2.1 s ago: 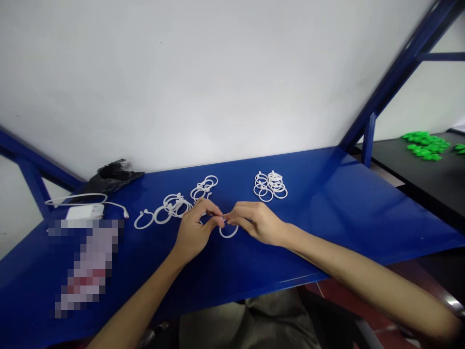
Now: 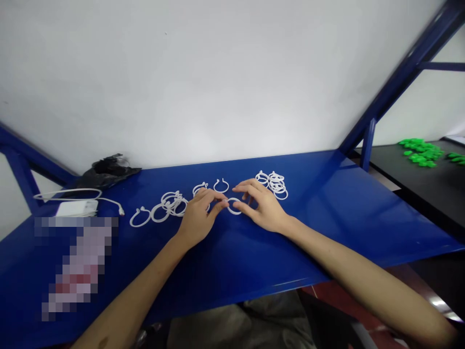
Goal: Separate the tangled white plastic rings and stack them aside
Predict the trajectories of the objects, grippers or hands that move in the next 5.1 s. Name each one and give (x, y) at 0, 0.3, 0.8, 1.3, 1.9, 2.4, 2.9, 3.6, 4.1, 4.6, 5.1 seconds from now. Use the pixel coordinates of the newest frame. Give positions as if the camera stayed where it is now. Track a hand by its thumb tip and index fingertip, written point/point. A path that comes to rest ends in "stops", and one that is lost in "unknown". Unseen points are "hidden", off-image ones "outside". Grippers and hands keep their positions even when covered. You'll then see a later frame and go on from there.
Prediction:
white plastic ring: (235, 206) (232, 202) (230, 216) (259, 184) hidden hidden hidden hidden hidden hidden hidden
white plastic ring: (221, 186) (221, 186) (221, 186) (221, 186) (233, 209) (230, 219) (261, 182) hidden hidden hidden hidden
white plastic ring: hidden hidden hidden hidden hidden hidden (202, 195) (229, 214) (230, 254) (252, 199) (255, 197)
white plastic ring: hidden hidden hidden (189, 227) (189, 227) (189, 227) (189, 227) (189, 227) (189, 227) (183, 224) (207, 214)
left hand: (228, 199)/(226, 203) (226, 196)/(224, 200) (229, 202)/(226, 206) (224, 194)/(222, 187) (232, 198)/(231, 194) (231, 207)/(224, 209) (216, 199)/(214, 193) (232, 220)/(229, 212) (224, 233)/(227, 238) (195, 230)/(185, 222) (204, 234)/(212, 225)
right hand: (235, 205)/(233, 194) (240, 201)/(233, 195) (233, 211)/(237, 215) (258, 178)/(254, 178) (236, 202)/(231, 204) (233, 212)/(228, 216) (262, 182)/(251, 180) (230, 205)/(229, 209) (234, 242)/(229, 251) (253, 195)/(246, 197) (212, 217)/(211, 212)

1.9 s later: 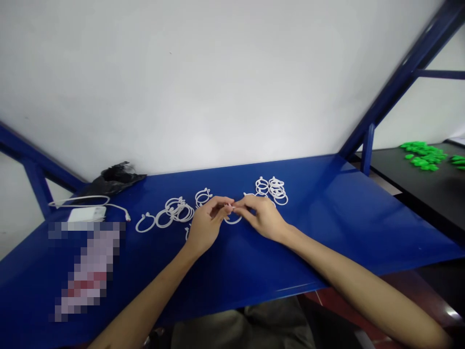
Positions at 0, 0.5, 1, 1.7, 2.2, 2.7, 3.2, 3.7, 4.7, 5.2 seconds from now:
white plastic ring: (233, 215) (230, 225) (260, 188) hidden hidden hidden hidden hidden hidden hidden
white plastic ring: hidden hidden (204, 202) (230, 220) (230, 260) (252, 205) (255, 203) (255, 203) hidden hidden
white plastic ring: (190, 234) (190, 234) (190, 234) (190, 234) (190, 234) (186, 230) (209, 222) (218, 239) (243, 195) (243, 195)
white plastic ring: hidden hidden hidden (216, 196) (216, 196) (216, 196) (216, 196) (216, 196) (225, 231) (227, 232)
left hand: (232, 204)/(231, 200) (232, 213)/(224, 215) (217, 205)/(215, 199) (233, 226)/(229, 218) (224, 239)/(228, 244) (197, 235)/(187, 227) (205, 240)/(214, 231) (214, 231)/(215, 239) (222, 214)/(223, 217) (225, 217)/(225, 226)
right hand: (236, 208)/(232, 210) (233, 218)/(228, 222) (261, 187)/(251, 186) (230, 211)/(230, 215) (234, 248)/(229, 257) (253, 201)/(246, 202) (213, 223)/(212, 218) (220, 237)/(219, 246) (231, 220)/(228, 224) (231, 223)/(237, 234)

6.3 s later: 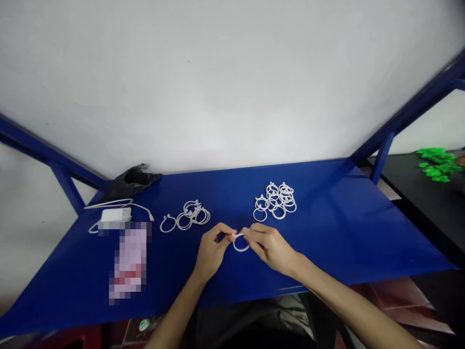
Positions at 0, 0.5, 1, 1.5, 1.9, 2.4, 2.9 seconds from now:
white plastic ring: (241, 242) (242, 260) (274, 195) hidden hidden hidden hidden
white plastic ring: hidden hidden (182, 220) (228, 249) (235, 261) (261, 206) (260, 206)
white plastic ring: hidden hidden hidden (183, 222) (183, 222) (183, 223) (228, 262)
left hand: (235, 232)/(234, 236) (236, 250)/(237, 253) (196, 222)/(196, 217) (215, 241)/(224, 241) (225, 250)/(232, 251) (195, 225)/(193, 223) (226, 244)/(221, 246)
right hand: (247, 239)/(241, 246) (244, 255)/(242, 262) (269, 200)/(267, 192) (227, 241)/(222, 245) (234, 255)/(230, 258) (262, 208)/(257, 200) (234, 251)/(233, 256)

